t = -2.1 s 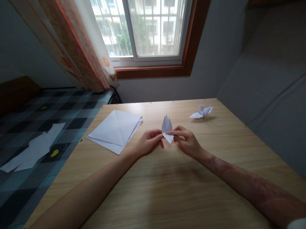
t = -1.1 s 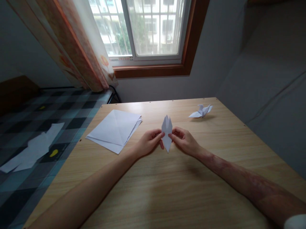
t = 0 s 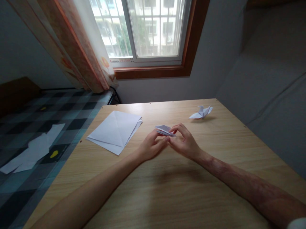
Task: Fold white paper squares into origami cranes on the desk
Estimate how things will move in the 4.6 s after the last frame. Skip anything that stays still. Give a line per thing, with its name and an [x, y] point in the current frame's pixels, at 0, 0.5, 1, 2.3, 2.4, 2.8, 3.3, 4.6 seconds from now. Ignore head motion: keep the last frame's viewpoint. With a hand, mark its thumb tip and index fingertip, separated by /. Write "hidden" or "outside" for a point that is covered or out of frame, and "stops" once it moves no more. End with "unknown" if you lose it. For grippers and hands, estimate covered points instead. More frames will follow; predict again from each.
left hand: [169, 139]/[172, 135] [165, 135]/[165, 133] [167, 135]/[166, 136] [166, 134]/[162, 131] [166, 135]/[163, 133] [167, 136]/[163, 136] [167, 136]/[164, 134] [167, 134]/[167, 137]
right hand: [169, 138]/[170, 134] [169, 137]/[167, 136] [169, 135]/[172, 128] [169, 137]/[165, 135] [169, 136]/[165, 135] [170, 135]/[165, 134] [172, 136]/[166, 135] [168, 136]/[171, 137]

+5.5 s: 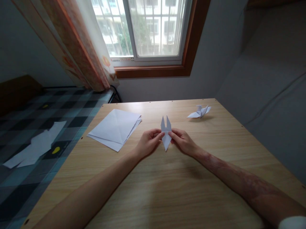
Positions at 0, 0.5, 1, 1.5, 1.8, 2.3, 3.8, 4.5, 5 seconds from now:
white origami paper crane: [166, 134] [165, 133] [166, 135] [166, 135] [165, 138] [161, 144] stops
left hand: [167, 134]/[167, 135] [168, 135]/[167, 139] [165, 133]/[162, 142] [165, 132]/[163, 142] [168, 135]/[162, 143] [169, 136]/[167, 141] [169, 134]/[167, 139] stops
right hand: [168, 132]/[170, 140] [166, 135]/[169, 139] [172, 129]/[172, 127] [174, 129]/[174, 127] [173, 129]/[174, 128] [169, 134]/[169, 134] stops

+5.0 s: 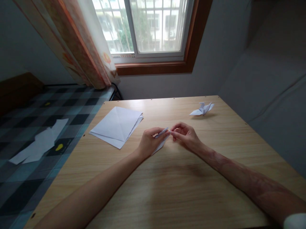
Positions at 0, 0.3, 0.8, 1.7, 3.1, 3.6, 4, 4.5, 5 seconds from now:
right hand: [171, 134]/[173, 132] [171, 133]/[173, 130] [169, 133]/[171, 134] [169, 133]/[170, 136] [171, 132]/[172, 136] [169, 135]/[170, 137] [170, 133]/[172, 139] [169, 134]/[172, 139] [173, 130]/[177, 138]

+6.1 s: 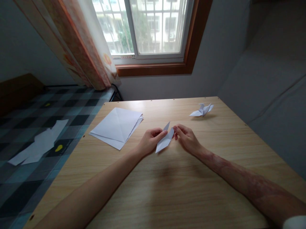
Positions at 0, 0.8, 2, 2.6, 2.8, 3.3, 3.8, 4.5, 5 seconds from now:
white origami paper crane: [165, 139] [169, 130] [168, 134] stops
left hand: [169, 132]/[166, 140] [163, 127]/[160, 128] [166, 138]/[168, 137] [165, 136]/[165, 137] stops
right hand: [174, 127]/[174, 137] [173, 132]/[174, 134] [172, 136]/[173, 137] [171, 136]/[172, 137] [172, 135]/[173, 138] [174, 134]/[174, 137] stops

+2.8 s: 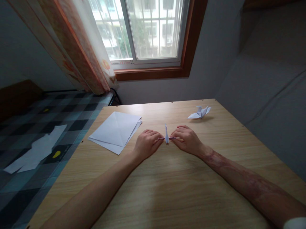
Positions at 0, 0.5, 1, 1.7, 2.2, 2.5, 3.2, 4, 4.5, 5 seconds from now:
white origami paper crane: [167, 137] [167, 136] [167, 136] [167, 135] [166, 136] [166, 136] [168, 141] [169, 143] stops
right hand: [171, 138]/[172, 141] [172, 137]/[173, 140] [172, 136]/[174, 139] [172, 136]/[173, 138] [172, 136]/[172, 139] [172, 138]/[171, 135] [172, 133]/[171, 131] stops

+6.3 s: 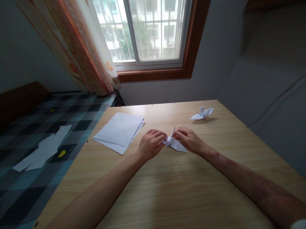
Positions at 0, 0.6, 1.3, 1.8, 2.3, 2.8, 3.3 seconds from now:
white origami paper crane: [171, 141] [174, 135] [223, 130] [217, 125] stops
left hand: [165, 141]/[166, 141] [163, 137]/[166, 134] [165, 139]/[165, 140] [165, 140]/[165, 140] [165, 139]/[165, 140] [154, 129]/[151, 123] [135, 131]/[130, 127]
right hand: [174, 133]/[174, 140] [179, 136]/[181, 141] [229, 131]/[226, 134] [222, 125]/[221, 128] [203, 137]/[200, 133] [181, 139]/[176, 129] [180, 139]/[177, 129]

